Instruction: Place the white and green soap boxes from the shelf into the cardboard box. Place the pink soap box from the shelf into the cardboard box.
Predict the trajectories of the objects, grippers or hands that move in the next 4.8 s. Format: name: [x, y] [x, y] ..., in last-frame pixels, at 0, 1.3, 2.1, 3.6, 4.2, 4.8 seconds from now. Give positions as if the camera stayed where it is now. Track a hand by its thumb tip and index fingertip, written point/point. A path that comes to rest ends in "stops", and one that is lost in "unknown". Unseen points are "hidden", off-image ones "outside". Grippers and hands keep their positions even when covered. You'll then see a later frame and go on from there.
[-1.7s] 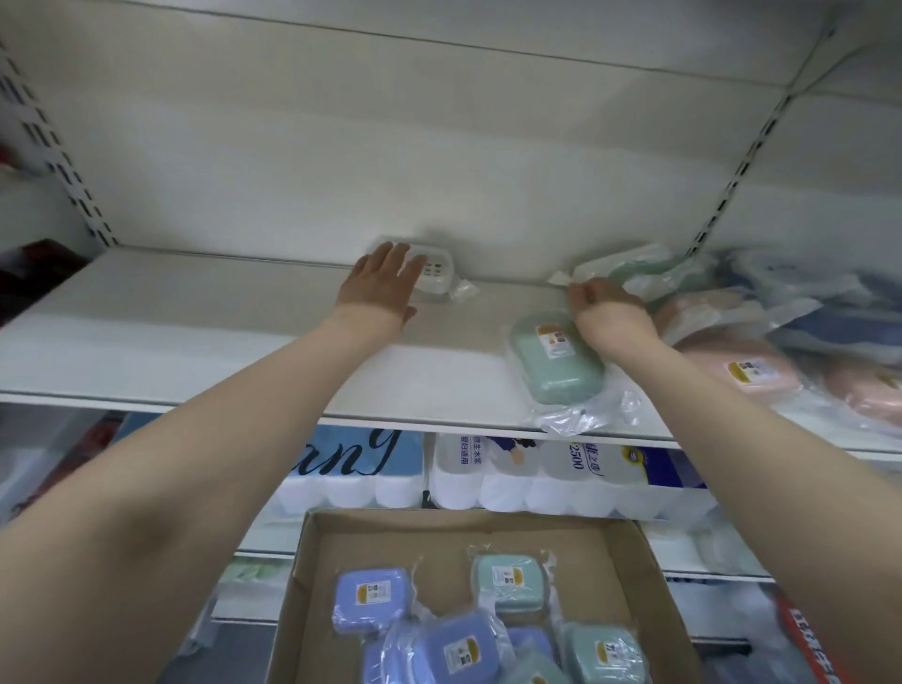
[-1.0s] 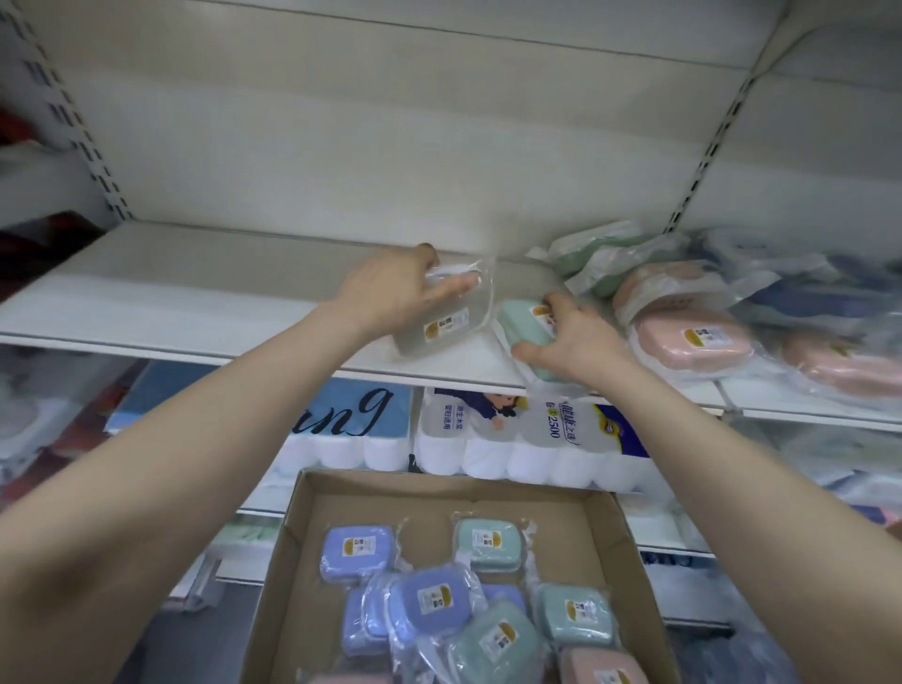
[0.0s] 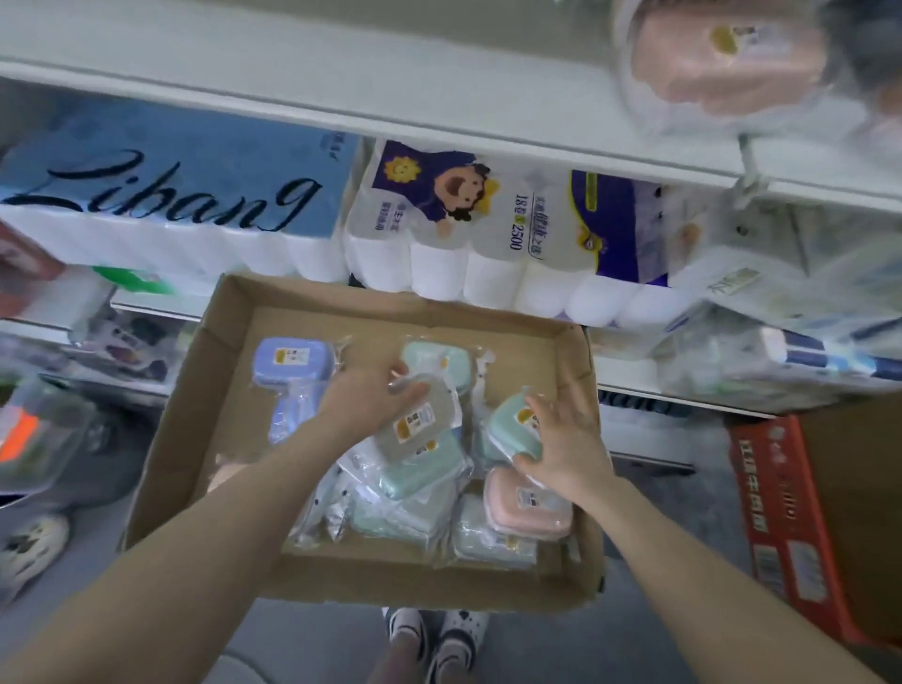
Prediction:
translucent white soap box: [413, 419] [448, 373] stops
green soap box: [514, 426] [519, 404] stops
pink soap box: [726, 56] [762, 60] [503, 53] [437, 424] [424, 420] [424, 420]
pink soap box with white base: outside outside [694, 31] [519, 449] [532, 453] [532, 453]
left hand: [425, 380]/[402, 370] [772, 79]/[740, 18] [548, 91]/outside [432, 442]/[429, 389] [444, 400]/[445, 348] [603, 34]/outside
right hand: [514, 450]/[529, 389] [900, 62]/outside outside [526, 481]/[525, 418] [574, 429]/[583, 366] [857, 44]/outside

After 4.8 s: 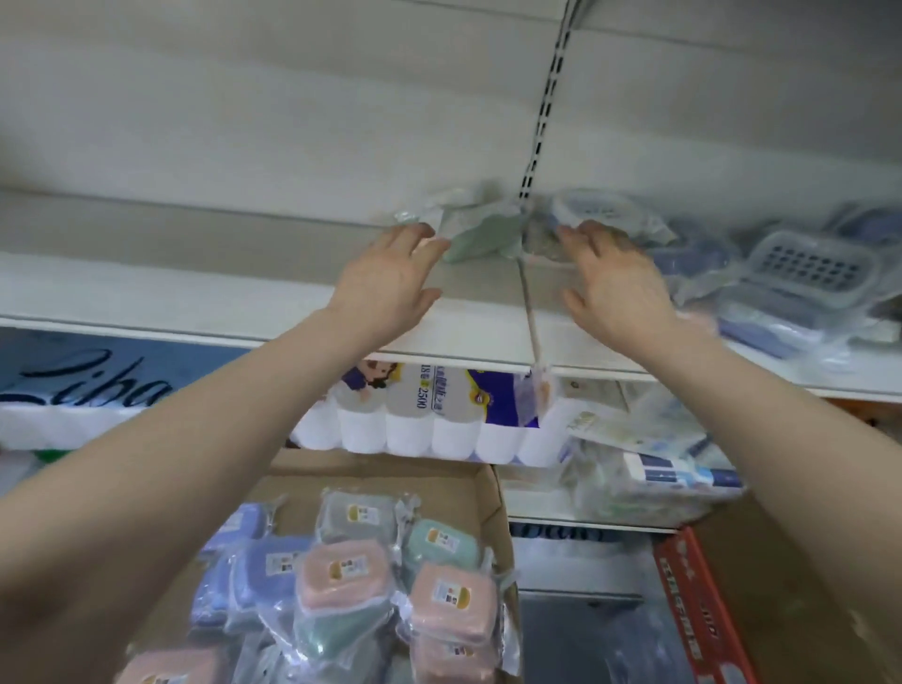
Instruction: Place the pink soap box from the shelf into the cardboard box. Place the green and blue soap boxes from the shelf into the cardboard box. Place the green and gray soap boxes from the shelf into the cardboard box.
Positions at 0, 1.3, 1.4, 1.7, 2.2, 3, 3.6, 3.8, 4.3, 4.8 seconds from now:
green soap box: [483, 236] [400, 287] [405, 287] [403, 295] [319, 469] [380, 486] [365, 470] stops
blue soap box: [606, 217] [510, 290] [515, 292] [503, 298] [446, 474] [443, 493] [450, 492] stops
green soap box with white base: [454, 207] [454, 207] [454, 207] [454, 207] [454, 207] [454, 207] [454, 207] [454, 207] [454, 207] [431, 234]
left hand: [431, 293]/[437, 242] [368, 267]/[364, 256] [399, 275]/[376, 256] [407, 324]/[383, 269] [314, 520]/[302, 449] [373, 495]/[378, 458] [374, 505]/[378, 466] [380, 502]/[389, 465] [451, 304]/[458, 256] [420, 266]/[422, 245]
right hand: [570, 293]/[568, 233] [534, 245]/[530, 253] [522, 233]/[535, 249] [489, 328]/[514, 274] [444, 527]/[453, 446] [454, 515]/[439, 483] [466, 522]/[455, 484] [476, 505]/[465, 461] [586, 329]/[583, 276] [556, 258]/[558, 220]

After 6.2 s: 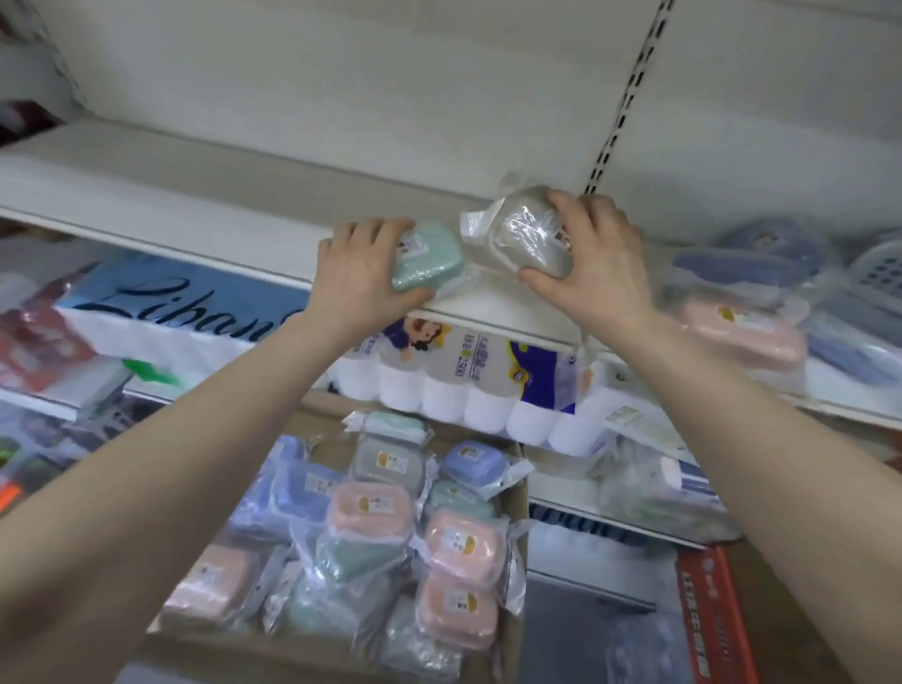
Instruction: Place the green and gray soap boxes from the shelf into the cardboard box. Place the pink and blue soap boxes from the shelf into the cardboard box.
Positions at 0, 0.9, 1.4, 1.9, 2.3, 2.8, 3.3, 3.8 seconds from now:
green soap box with white base: [424, 255] [252, 581] [279, 551] [260, 554] stops
gray soap box: [531, 234] [356, 601] [377, 585] [390, 593] stops
pink soap box: [741, 333] [741, 333] [741, 333] [741, 333] [741, 333] [726, 337] [615, 303] [534, 297]
blue soap box: [736, 269] [736, 269] [736, 269] [736, 269] [736, 269] [738, 268] [678, 252] [650, 246]
left hand: [428, 293]/[404, 225] [224, 632]/[243, 554] [263, 582]/[277, 515] [347, 487]/[362, 443] [605, 373]/[627, 325] [720, 368]/[726, 307] [624, 349]/[595, 267] [555, 334]/[506, 266]
right hand: [525, 275]/[553, 198] [356, 647]/[360, 564] [363, 630]/[384, 537] [472, 514]/[489, 466] [785, 393]/[801, 344] [785, 295]/[797, 258] [680, 265]/[705, 245] [628, 264]/[676, 235]

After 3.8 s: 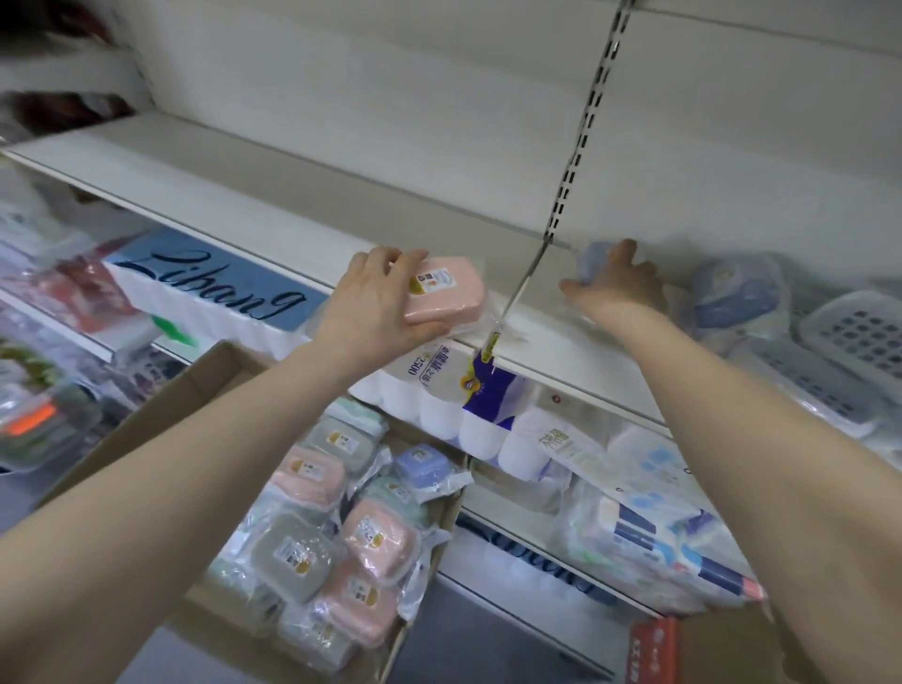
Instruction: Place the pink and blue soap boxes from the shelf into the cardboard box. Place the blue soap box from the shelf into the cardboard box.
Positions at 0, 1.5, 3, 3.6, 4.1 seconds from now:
pink soap box: [441, 290] [169, 433] hidden hidden hidden
blue soap box: [603, 265] [260, 393] hidden hidden hidden
left hand: [447, 327]/[415, 257] [155, 457]/[171, 410] [618, 369]/[655, 320] [772, 324]/[754, 285] [774, 309]/[771, 284]
right hand: [566, 278]/[627, 256] [266, 408]/[259, 380] [795, 431]/[855, 378] [831, 447]/[846, 403] [849, 441]/[870, 392]

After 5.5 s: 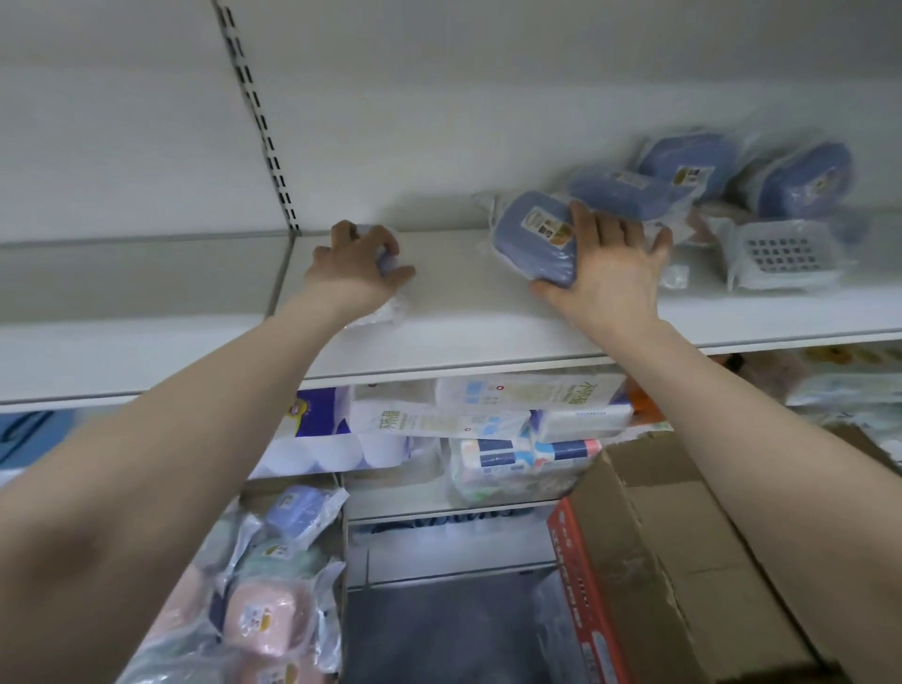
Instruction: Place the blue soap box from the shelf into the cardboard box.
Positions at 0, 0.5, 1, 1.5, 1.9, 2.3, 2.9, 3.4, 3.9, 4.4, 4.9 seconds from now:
blue soap box: [374, 260] [148, 324] outside outside [30, 575] hidden hidden hidden hidden hidden hidden
blue soap box with white base: [540, 238] [355, 270] [111, 520] [215, 527] [226, 526] stops
blue soap box with white base: [571, 237] [571, 237] [571, 237] [571, 237] [571, 237] [571, 237] [571, 237] [602, 255] [573, 269] [538, 297] [235, 351]
blue soap box: [619, 193] [619, 193] [619, 193] [619, 193] [619, 193] [619, 193] [619, 193] [619, 193] [612, 190] [592, 198] [404, 272]
left hand: [402, 266]/[392, 251] [171, 352]/[141, 289] outside [19, 614]/[54, 559] [57, 592]/[76, 557] [44, 551]/[69, 518] [339, 354]/[355, 311] [573, 279]/[589, 210] [564, 292]/[561, 243] [538, 329]/[509, 269] [266, 388]/[201, 325]
right hand: [546, 279]/[583, 212] [336, 331]/[381, 243] [59, 596]/[90, 503] [184, 570]/[196, 516] [213, 561]/[211, 521] [232, 540]/[239, 487] [508, 343]/[527, 288] [678, 196]/[681, 166] [620, 200]/[650, 182] [591, 222]/[622, 175] [415, 306]/[453, 238]

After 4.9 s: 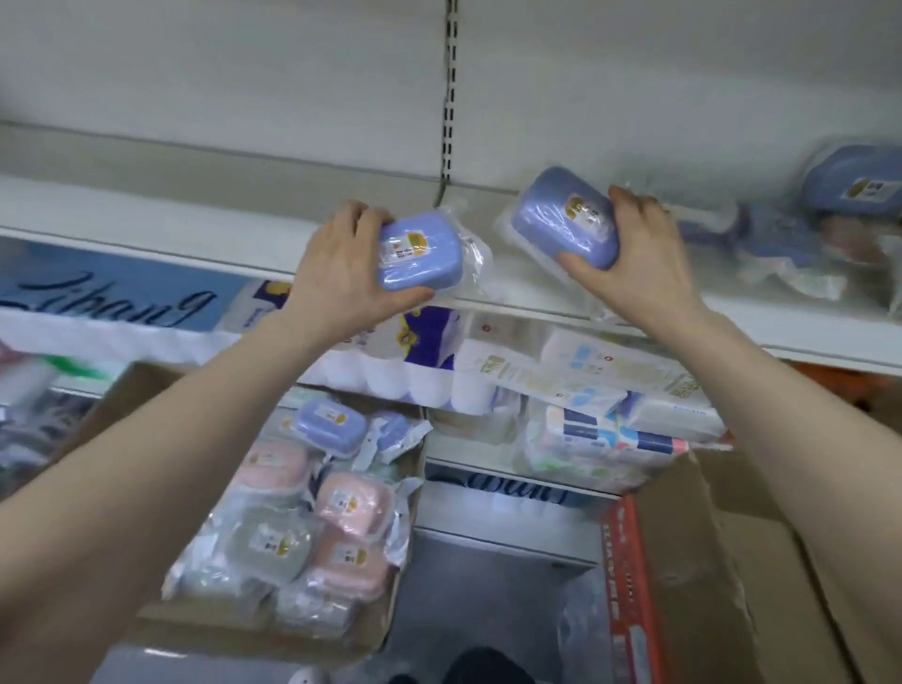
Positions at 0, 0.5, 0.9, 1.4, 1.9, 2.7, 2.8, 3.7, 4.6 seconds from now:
blue soap box with white base: [420, 251] [156, 410] [215, 443] [222, 430] [206, 427] stops
blue soap box: [567, 219] [315, 385] [329, 443] stops
blue soap box with white base: [700, 224] [700, 224] [700, 224] [700, 224] [700, 224] [700, 224] [700, 224] [625, 245] [448, 269]
blue soap box: [778, 240] [778, 240] [778, 240] [778, 240] [778, 240] [778, 240] [778, 240] [717, 243] [553, 253]
left hand: [429, 291]/[385, 231] [149, 444]/[133, 393] [208, 476]/[203, 422] [227, 454]/[222, 405] [303, 360]/[317, 331] [681, 258]/[698, 202] [686, 248]/[703, 191] [622, 183]/[616, 191] [451, 312]/[427, 247]
right hand: [565, 254]/[612, 200] [295, 424]/[320, 360] [312, 467]/[329, 418] [326, 456]/[343, 413] [434, 387]/[461, 350] [845, 281]/[874, 236] [839, 275]/[861, 239] [718, 261]/[727, 227] [541, 284]/[577, 231]

